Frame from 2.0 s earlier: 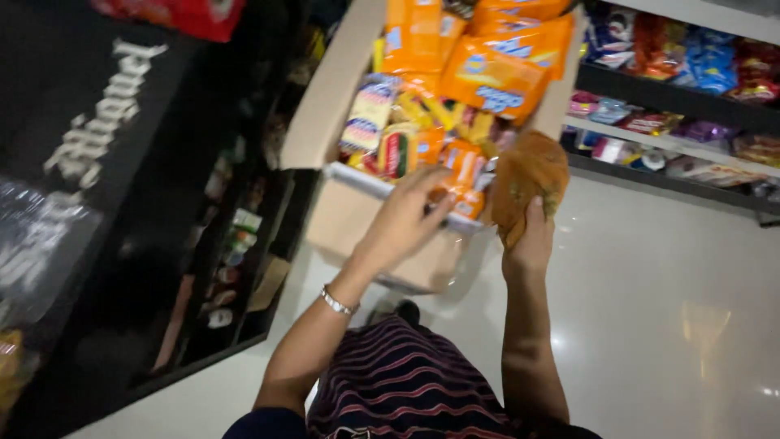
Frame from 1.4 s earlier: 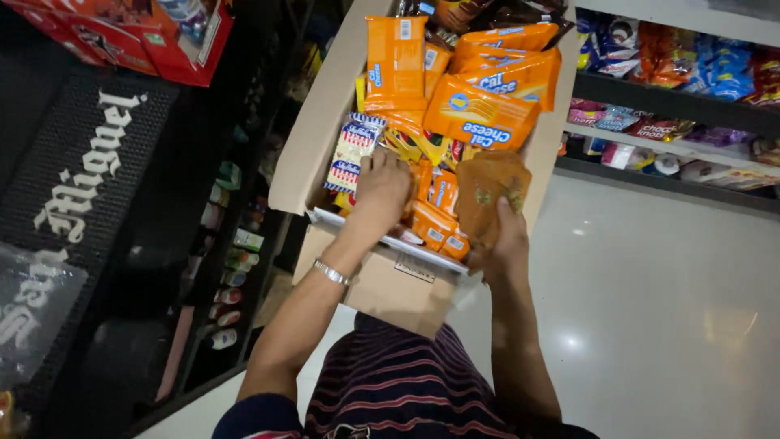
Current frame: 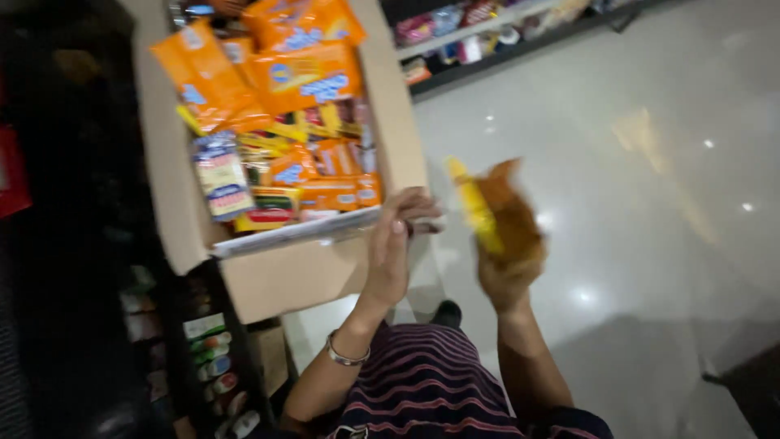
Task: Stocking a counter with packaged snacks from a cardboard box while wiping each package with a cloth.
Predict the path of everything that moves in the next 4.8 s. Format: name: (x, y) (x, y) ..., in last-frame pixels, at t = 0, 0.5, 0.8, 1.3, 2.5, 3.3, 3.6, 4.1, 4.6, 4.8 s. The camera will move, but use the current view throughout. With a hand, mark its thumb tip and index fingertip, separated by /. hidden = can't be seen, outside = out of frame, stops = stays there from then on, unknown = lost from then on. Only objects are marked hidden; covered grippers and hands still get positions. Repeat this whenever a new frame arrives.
orange-brown cloth: (509, 213) (551, 147) (408, 234) hidden outside outside outside outside outside outside
yellow Rebisco cracker pack: (475, 207) (519, 196) (407, 259) (302, 415) outside outside outside outside outside outside
left hand: (399, 222)/(420, 191) (522, 224)/(506, 171) (435, 264)/(416, 239) outside/(284, 435) outside outside outside outside outside outside
right hand: (477, 229)/(500, 196) (525, 176)/(555, 122) (443, 246)/(412, 218) (330, 427)/(287, 385) outside outside outside outside outside outside

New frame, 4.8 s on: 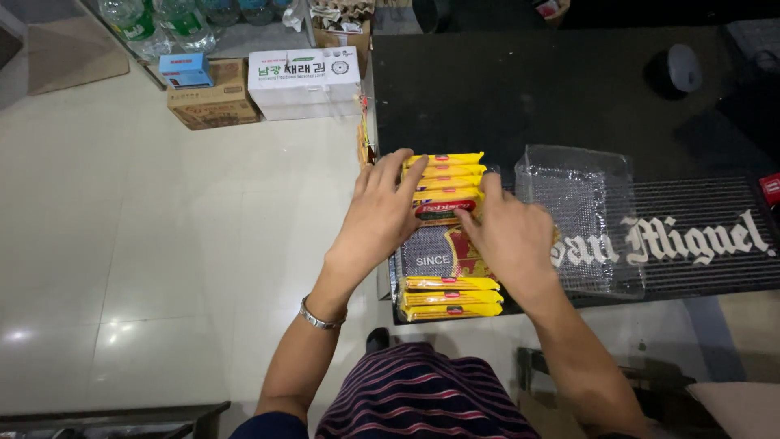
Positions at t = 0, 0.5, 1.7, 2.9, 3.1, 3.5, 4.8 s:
orange-brown cloth: (551, 239) (557, 200) outside outside outside outside (548, 404)
yellow Rebisco cracker pack: (445, 209) (452, 193) stops
left hand: (413, 218)/(420, 159) (428, 223)/(426, 159) outside outside outside outside outside/(541, 402)
right hand: (459, 212)/(489, 190) (552, 181)/(596, 149) outside outside outside outside outside/(559, 379)

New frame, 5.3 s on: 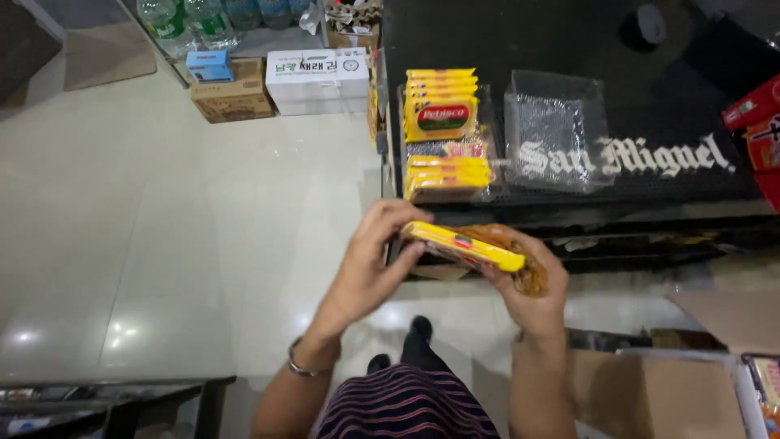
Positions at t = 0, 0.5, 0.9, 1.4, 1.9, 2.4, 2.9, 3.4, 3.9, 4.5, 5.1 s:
orange-brown cloth: (518, 259) (507, 152) (479, 151) (482, 137) (458, 143) (458, 141) (564, 198) outside outside outside outside
yellow Rebisco cracker pack: (464, 246) (451, 137) (429, 135) (425, 125) (410, 140) stops
left hand: (419, 250)/(424, 217) (421, 154)/(426, 126) (403, 148)/(409, 124) (394, 137)/(403, 110) (399, 196)/(385, 131) (402, 194)/(392, 131) (470, 191)/(473, 141) outside outside outside outside
right hand: (487, 265)/(501, 231) (489, 164)/(497, 129) (464, 166)/(464, 131) (466, 152)/(469, 119) (445, 159)/(445, 127) (445, 156)/(447, 119) (580, 213)/(607, 191) outside outside outside outside

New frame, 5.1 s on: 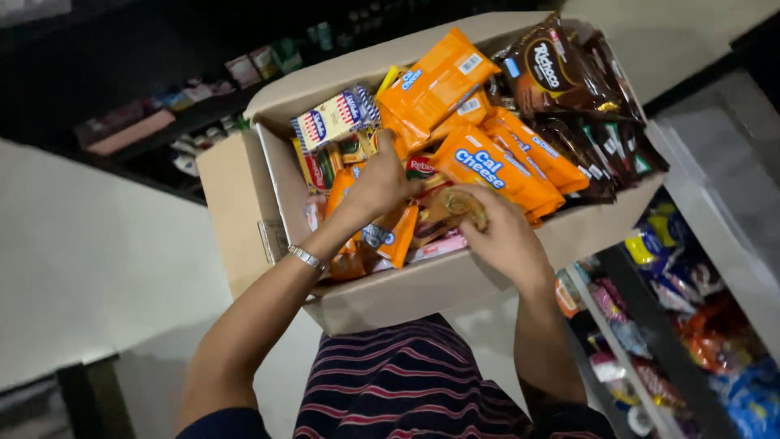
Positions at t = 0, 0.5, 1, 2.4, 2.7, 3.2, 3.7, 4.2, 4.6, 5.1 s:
orange-brown cloth: (455, 210) (438, 199) (320, 261) outside outside outside outside outside outside outside
yellow Rebisco cracker pack: (418, 166) (365, 179) (289, 219) outside outside outside outside outside outside outside
left hand: (419, 184)/(390, 136) (365, 201)/(335, 174) (289, 235)/(290, 197) outside outside outside outside outside outside outside
right hand: (464, 222)/(454, 188) (450, 212)/(439, 176) (339, 302)/(334, 248) outside outside outside outside outside outside outside

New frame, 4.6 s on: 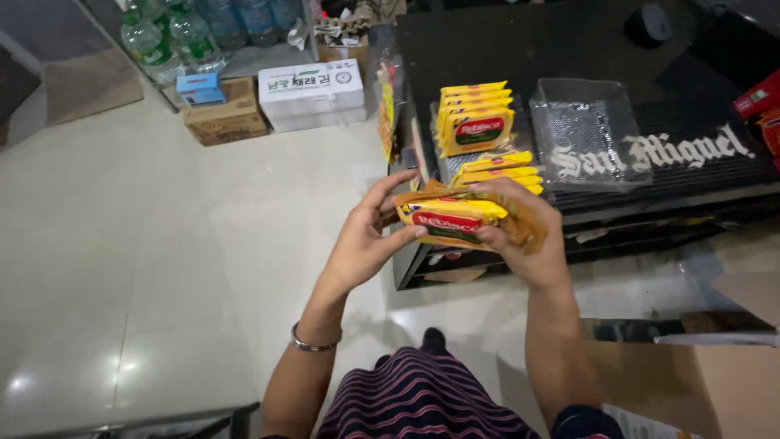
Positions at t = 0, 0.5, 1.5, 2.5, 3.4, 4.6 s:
orange-brown cloth: (512, 219) (602, 35) (501, 136) (586, 152) outside outside
yellow Rebisco cracker pack: (451, 221) (505, 153) (460, 142) (505, 140) stops
left hand: (424, 233)/(414, 174) (483, 148)/(479, 102) (442, 136)/(445, 100) (528, 209)/(551, 176) outside outside
right hand: (479, 229)/(482, 191) (583, 56)/(597, 18) (496, 140)/(498, 111) (578, 155)/(593, 126) outside outside

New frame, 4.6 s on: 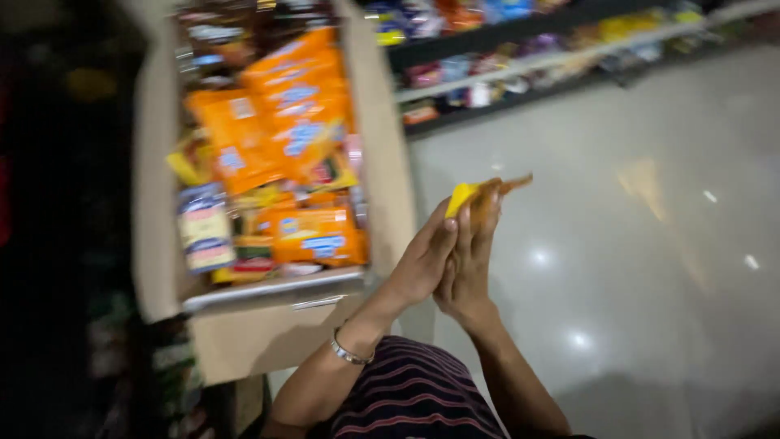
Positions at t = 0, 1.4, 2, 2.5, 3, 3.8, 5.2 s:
orange-brown cloth: (487, 201) (565, 262) (290, 426) outside outside outside outside
yellow Rebisco cracker pack: (461, 200) hidden outside outside outside outside outside
left hand: (455, 224)/(477, 198) (528, 278)/(534, 242) outside outside outside unknown
right hand: (441, 250)/(465, 206) (538, 318)/(527, 265) (277, 424)/(251, 411) outside outside unknown

